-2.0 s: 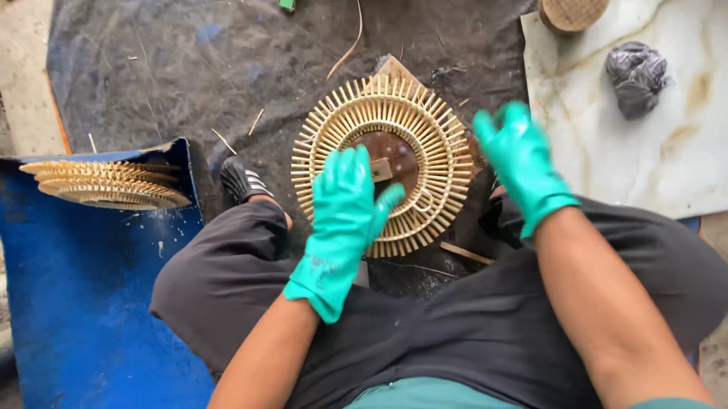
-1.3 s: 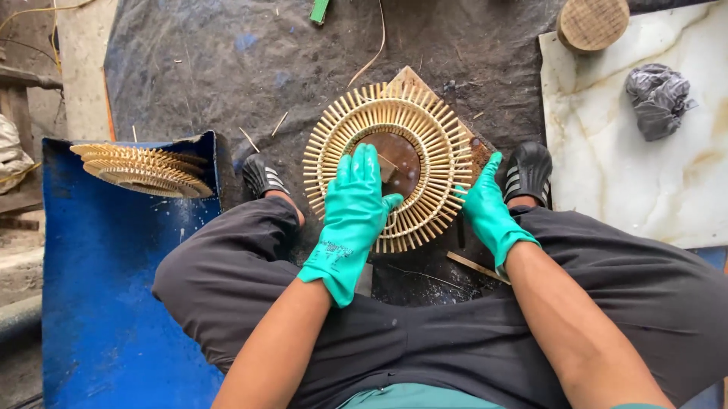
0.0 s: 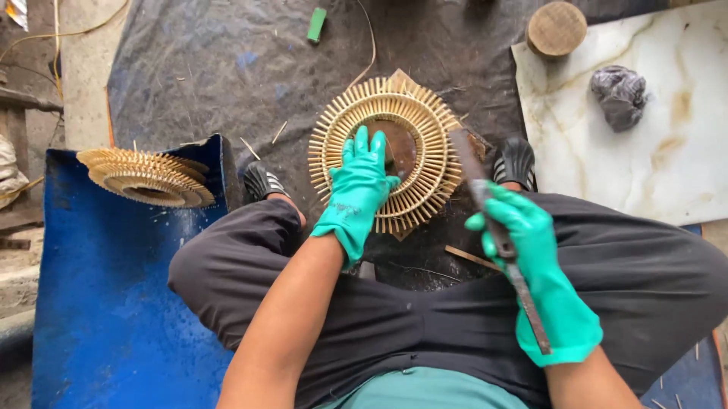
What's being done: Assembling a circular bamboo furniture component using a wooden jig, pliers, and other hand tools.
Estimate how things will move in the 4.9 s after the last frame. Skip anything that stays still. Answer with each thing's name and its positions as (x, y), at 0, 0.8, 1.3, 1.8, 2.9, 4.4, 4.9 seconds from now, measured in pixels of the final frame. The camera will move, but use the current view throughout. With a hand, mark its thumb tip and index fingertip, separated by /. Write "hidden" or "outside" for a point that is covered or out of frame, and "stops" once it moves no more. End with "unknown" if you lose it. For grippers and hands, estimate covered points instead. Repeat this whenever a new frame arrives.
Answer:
circular spoked bamboo frame: (386, 156) (387, 146) (385, 144) (385, 142) (388, 154) (399, 147) (399, 148)
round brown wooden jig disc: (384, 153) (385, 144) (384, 141) (385, 139) (386, 155) (397, 146) (399, 147)
long flat metal file: (499, 236) (472, 232) (470, 250) (491, 243) (536, 258) (611, 187) (516, 228)
left hand: (398, 180)/(379, 129) (403, 174)/(380, 123) (404, 171)/(377, 120) (395, 177)/(380, 121) (376, 188)/(394, 137) (405, 177)/(391, 125) (412, 179)/(399, 124)
right hand: (488, 199)/(483, 182) (469, 201)/(460, 186) (474, 212)/(466, 195) (493, 209)/(483, 195) (526, 206)/(518, 200) (581, 163)/(537, 182) (547, 171)/(518, 165)

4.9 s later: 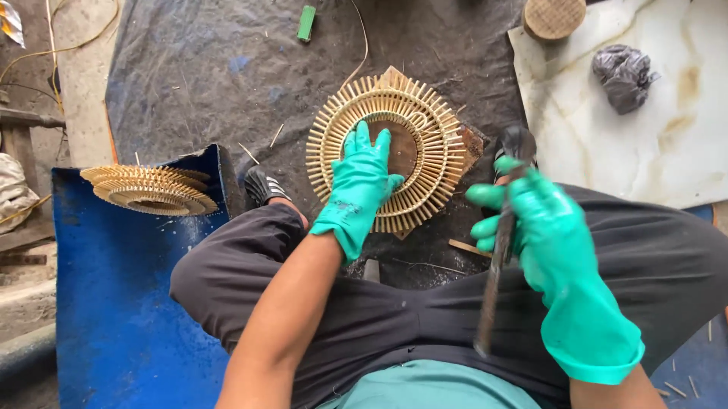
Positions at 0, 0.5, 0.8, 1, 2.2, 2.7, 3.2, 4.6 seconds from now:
circular spoked bamboo frame: (386, 153) (385, 151) (381, 150) (382, 153) (399, 196) (402, 191) (402, 197) (412, 183)
round brown wooden jig disc: (384, 153) (384, 150) (379, 150) (381, 154) (396, 189) stops
long flat metal file: (504, 233) (474, 231) (498, 237) (505, 238) hidden (470, 134) stops
left hand: (400, 184)/(384, 129) (400, 180)/(382, 126) (397, 183)/(381, 128) (396, 183)/(381, 128) (381, 197)/(365, 176) (384, 185)/(366, 166) (382, 191)/(371, 166) (343, 194)/(340, 180)
right hand: (529, 177)/(501, 170) (458, 207)/(459, 187) (488, 203)/(483, 190) (490, 204)/(482, 194) (408, 152)/(431, 153) (395, 159)/(426, 158) (412, 149)/(441, 156) (455, 170)/(465, 169)

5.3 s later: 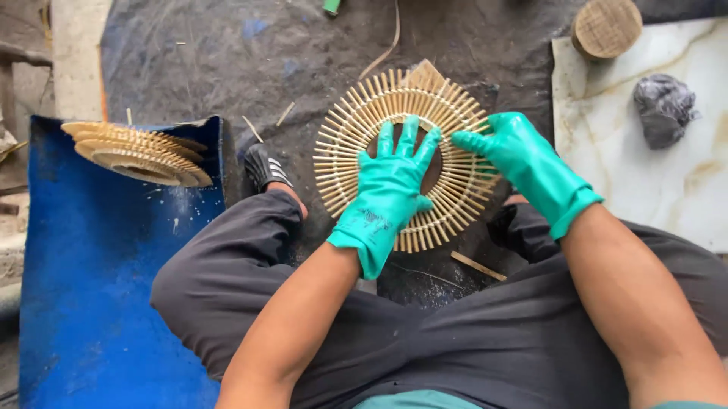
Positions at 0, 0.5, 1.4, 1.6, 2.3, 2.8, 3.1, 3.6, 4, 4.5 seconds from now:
circular spoked bamboo frame: (407, 160) (412, 165) (432, 175) (418, 173) (412, 174) (424, 193) (431, 195) (431, 192) (439, 207) (435, 206)
round brown wooden jig disc: (403, 162) (414, 168) (444, 178) (420, 177) (411, 173) (422, 193) (426, 195) (430, 189) (439, 204) (434, 199)
left hand: (430, 201)/(437, 124) (421, 212)/(404, 140) (303, 159)/(356, 156) (292, 151)/(342, 156) (335, 166)/(327, 154) (348, 182)/(343, 174) (385, 152)/(377, 137) (418, 130)/(418, 125) (426, 139)/(414, 130) (419, 148)/(408, 138)
right hand: (454, 136)/(462, 136) (482, 148)/(503, 149) (534, 129)/(510, 132) (499, 137)/(492, 145) (517, 121)/(512, 138) (493, 149)/(506, 170) (478, 128)/(496, 141) (435, 136)/(454, 141) (439, 139)/(456, 141) (431, 149)/(451, 147)

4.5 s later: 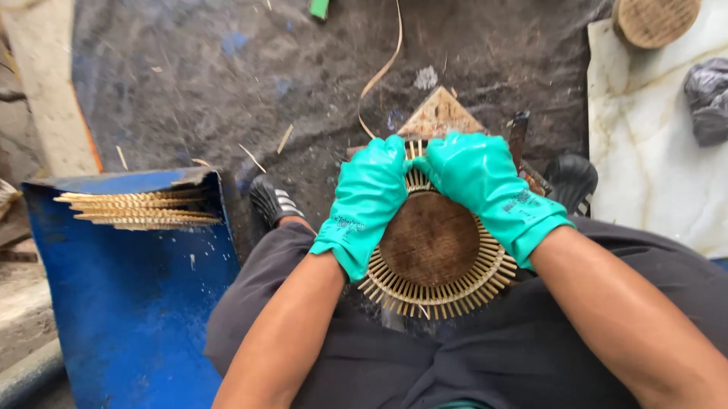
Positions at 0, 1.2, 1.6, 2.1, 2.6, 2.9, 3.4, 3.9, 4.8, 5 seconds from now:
circular spoked bamboo frame: (430, 229) (444, 209) (434, 218) (433, 221) (443, 226) (444, 226) (436, 217) (443, 207) stops
round brown wooden jig disc: (429, 237) (441, 219) (428, 224) (432, 226) (442, 234) (444, 232) (433, 223) (441, 217) stops
left hand: (409, 165)/(395, 155) (436, 143)/(418, 132) (376, 158)/(356, 155) (368, 183)/(351, 181) (413, 161)/(397, 152) (409, 157)/(393, 152) (416, 153)/(404, 146) (437, 138)/(420, 127) (410, 146)/(387, 141) (403, 147)/(383, 142)
right hand: (421, 167)/(444, 162) (452, 144)/(482, 151) (502, 132)/(527, 141) (485, 153)/(511, 158) (427, 159)/(458, 153) (424, 153)/(459, 149) (467, 145)/(498, 150) (449, 142)/(481, 143) (456, 140)/(492, 142) (455, 132)/(490, 129)

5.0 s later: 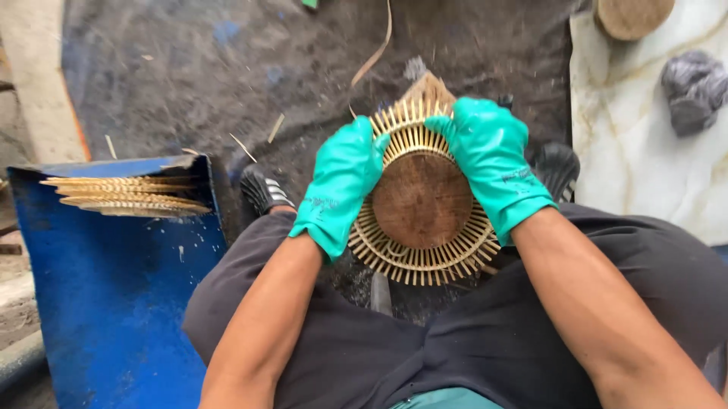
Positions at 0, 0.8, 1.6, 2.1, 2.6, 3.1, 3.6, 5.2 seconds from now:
circular spoked bamboo frame: (421, 192) (408, 176) (390, 154) (401, 159) (411, 157) (422, 143) (416, 130) (411, 179)
round brown wooden jig disc: (422, 200) (405, 181) (386, 158) (398, 158) (409, 160) (418, 148) (412, 138) (405, 181)
long flat metal file: hidden hidden hidden (572, 160) (616, 151) (563, 162) (490, 225) hidden
short flat bamboo stick: (490, 273) (490, 273) (490, 273) (490, 273) (490, 273) (490, 273) (528, 239) hidden
left hand: (383, 139)/(365, 135) (358, 162)/(337, 131) (409, 196)/(375, 137) (393, 197)/(389, 145) (424, 204)/(412, 152) (434, 182)/(408, 135) (434, 169)/(404, 119) (425, 206)/(390, 166)
right hand: (429, 124)/(461, 122) (472, 104)/(491, 118) (458, 169)/(477, 171) (578, 152)/(557, 165) (609, 137)/(593, 138) (548, 162)/(549, 167) (476, 220)/(475, 222) unknown

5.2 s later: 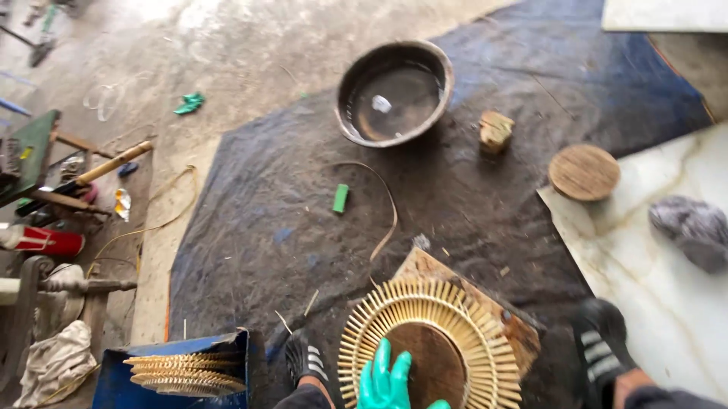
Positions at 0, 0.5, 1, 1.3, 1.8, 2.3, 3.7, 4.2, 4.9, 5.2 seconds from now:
circular spoked bamboo frame: (428, 366) (425, 364) (419, 394) (432, 376) (432, 376) (432, 376) (395, 299) (393, 294) (392, 289) (395, 287)
round brown wooden jig disc: (419, 368) (419, 369) (408, 396) (428, 378) (428, 378) (428, 378) (392, 298) (390, 295) (392, 287) (394, 285)
long flat metal file: hidden hidden hidden (580, 393) outside (486, 404) (511, 268) (512, 260) outside outside
short flat bamboo stick: hidden hidden hidden outside outside outside (439, 304) (439, 292) (447, 366) (446, 370)
left hand: (442, 398)/(401, 353) (446, 408)/(401, 353) outside/(381, 374) outside/(406, 386) (411, 397)/(416, 367) (434, 408)/(438, 384) (415, 326)/(384, 269) (412, 329)/(392, 270) (415, 307)/(373, 260) (417, 306)/(376, 258)

